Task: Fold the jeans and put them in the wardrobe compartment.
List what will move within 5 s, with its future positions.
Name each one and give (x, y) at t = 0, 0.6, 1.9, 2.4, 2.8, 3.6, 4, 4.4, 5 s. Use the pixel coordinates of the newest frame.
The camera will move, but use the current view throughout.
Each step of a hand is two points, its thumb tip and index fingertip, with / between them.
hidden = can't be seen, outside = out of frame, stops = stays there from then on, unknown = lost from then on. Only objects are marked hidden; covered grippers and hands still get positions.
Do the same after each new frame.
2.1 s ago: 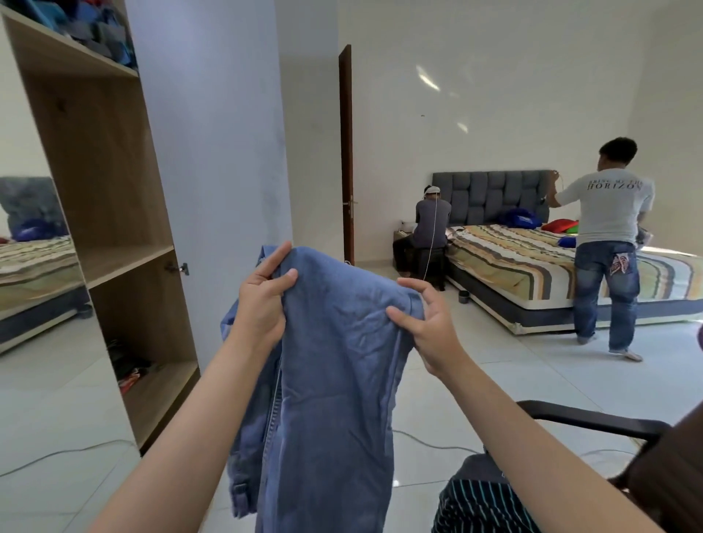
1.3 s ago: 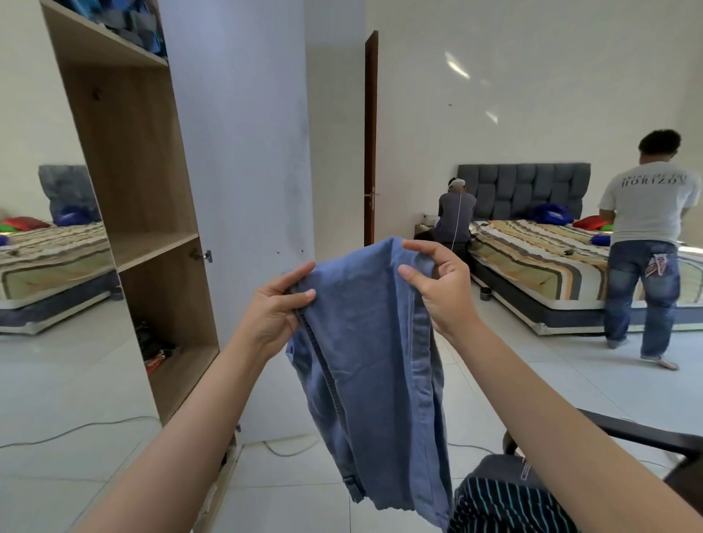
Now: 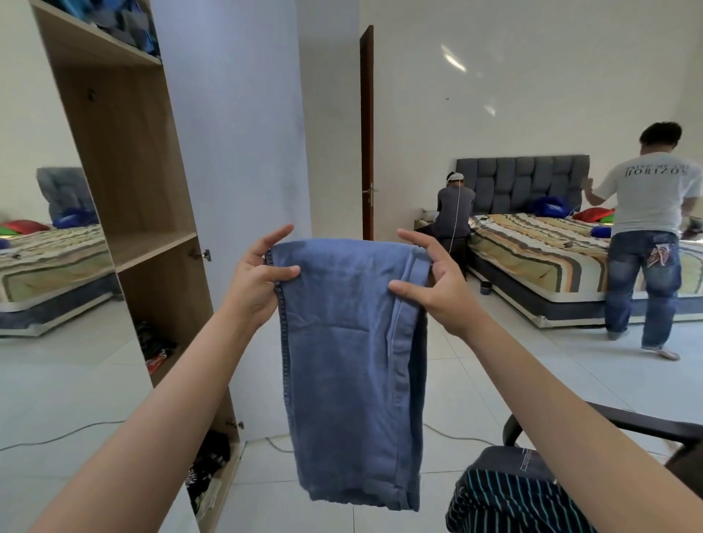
blue jeans: (351, 368) (360, 373) (356, 368) (377, 364) (377, 377) (326, 364) (290, 371) (276, 363) (344, 373)
left hand: (301, 274)/(298, 230) (312, 274)/(306, 237) (282, 251)/(271, 238) (307, 321)/(256, 282) (307, 295)/(264, 250) (275, 251)/(272, 238) (258, 249)/(254, 234) (219, 236)/(213, 218) (224, 276)/(267, 288)
right hand: (390, 284)/(397, 236) (391, 276)/(401, 233) (392, 240)/(420, 217) (384, 238)/(414, 219) (419, 238)/(451, 223) (397, 250)/(410, 225) (343, 345)/(349, 305) (334, 350)/(316, 322) (355, 263)/(342, 242)

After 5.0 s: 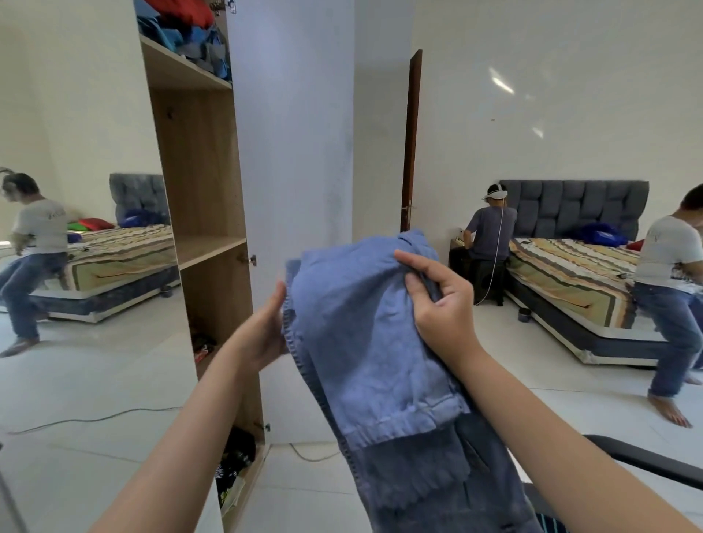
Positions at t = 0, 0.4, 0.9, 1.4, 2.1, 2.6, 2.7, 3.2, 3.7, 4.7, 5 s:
blue jeans: (390, 379) (393, 398) (409, 404) (411, 394) (430, 403) (420, 401) (413, 400) (402, 417) (362, 404) (412, 401) (426, 425)
left hand: (286, 279)/(319, 293) (304, 297)/(301, 270) (317, 349)/(329, 300) (331, 343)/(334, 302) (347, 370)/(323, 326) (347, 353)/(347, 324) (347, 344)/(342, 315) (351, 335)/(339, 300) (332, 313)/(318, 281) (305, 368)/(308, 327) (329, 371)/(326, 340)
right hand: (407, 275)/(398, 255) (431, 300)/(421, 282) (435, 294)/(427, 278) (451, 294)/(445, 276) (449, 291)/(442, 274) (470, 296)/(464, 280) (468, 297)/(461, 282) (430, 325)/(429, 299) (416, 369)/(429, 316) (421, 311)/(419, 283) (438, 321)/(434, 297)

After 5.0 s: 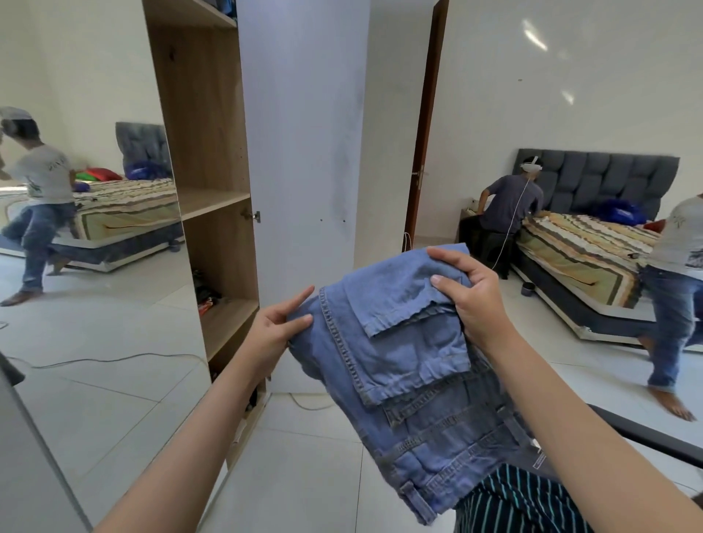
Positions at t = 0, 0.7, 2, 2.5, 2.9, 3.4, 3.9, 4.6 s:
blue jeans: (409, 374) (372, 374) (331, 383) (356, 358) (366, 380) (365, 401) (330, 428) (358, 440)
left hand: (320, 319)/(319, 290) (318, 314)/(322, 287) (280, 290)/(283, 272) (270, 304)/(273, 299) (315, 317)/(311, 305) (337, 355)/(353, 339) (318, 385)/(341, 375) (318, 366)/(324, 357)
right hand: (430, 277)/(427, 253) (422, 318)/(423, 276) (386, 327)/(385, 298) (397, 299)/(393, 271) (392, 313)/(381, 292) (396, 337)/(394, 305) (361, 396)/(353, 371) (359, 410)/(351, 395)

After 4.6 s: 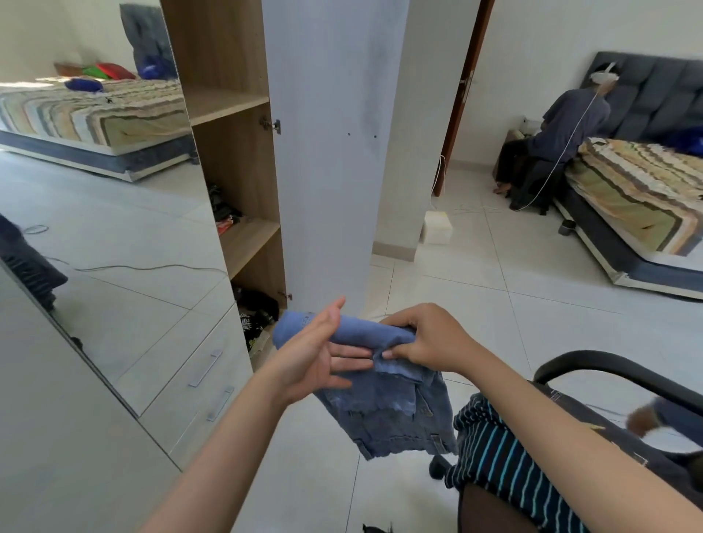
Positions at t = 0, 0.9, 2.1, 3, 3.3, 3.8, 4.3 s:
blue jeans: (379, 385) (353, 377) (312, 316) (315, 194) (306, 167) (269, 46) (202, 34)
left hand: (340, 306)/(347, 295) (363, 361)/(368, 346) (313, 315)/(297, 299) (309, 207)/(292, 190) (306, 189)/(286, 171) (272, 67)/(257, 45) (212, 51)/(195, 28)
right hand: (382, 354)/(374, 337) (406, 351)/(386, 374) (334, 314)/(353, 297) (323, 203)/(333, 181) (318, 177)/(323, 154) (292, 56)/(290, 22) (223, 39)/(208, 8)

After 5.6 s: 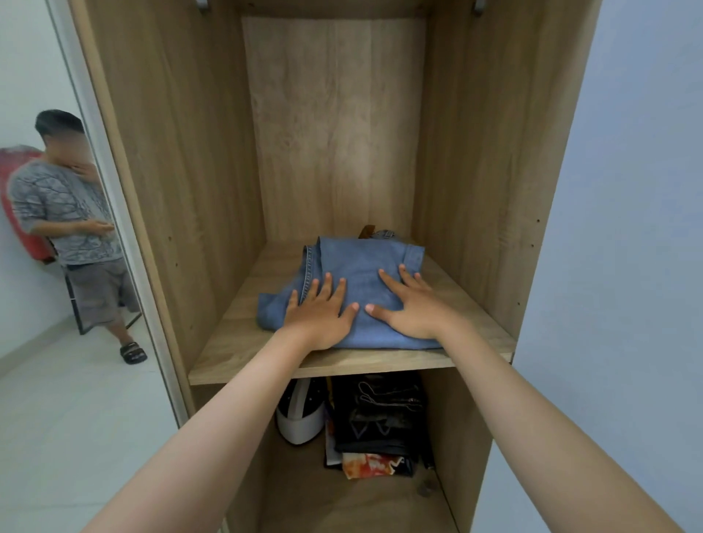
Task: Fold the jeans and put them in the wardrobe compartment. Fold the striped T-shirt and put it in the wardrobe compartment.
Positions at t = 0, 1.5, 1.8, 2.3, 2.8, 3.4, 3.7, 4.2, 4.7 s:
blue jeans: (354, 291) (343, 250) (338, 264) (338, 264) hidden hidden hidden hidden hidden
left hand: (356, 301)/(343, 275) (319, 286)/(314, 285) (256, 386)/(259, 363) outside unknown
right hand: (364, 305)/(379, 267) (357, 274)/(372, 262) (317, 351)/(329, 314) outside unknown

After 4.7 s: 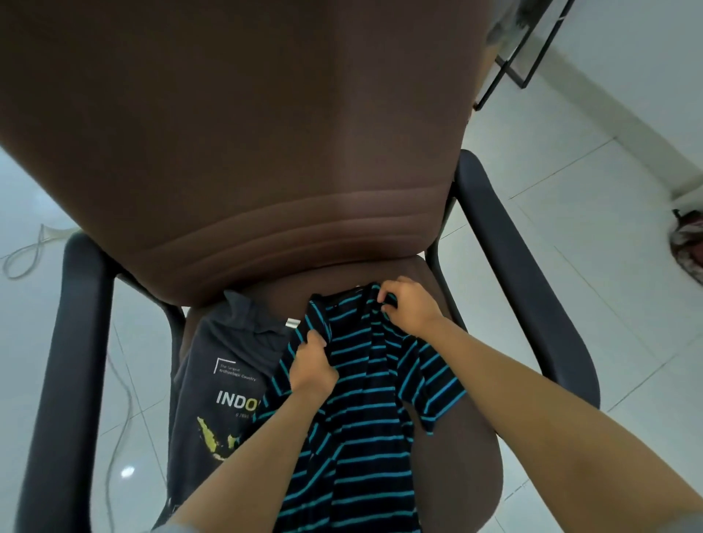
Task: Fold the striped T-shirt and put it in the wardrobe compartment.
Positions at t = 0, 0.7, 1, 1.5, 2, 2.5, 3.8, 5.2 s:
black and teal striped T-shirt: (357, 412) (327, 497) outside hidden hidden hidden hidden hidden
left hand: (326, 369)/(322, 345) (249, 390)/(260, 396) outside unknown
right hand: (384, 307)/(380, 301) (383, 360)/(376, 350) outside unknown

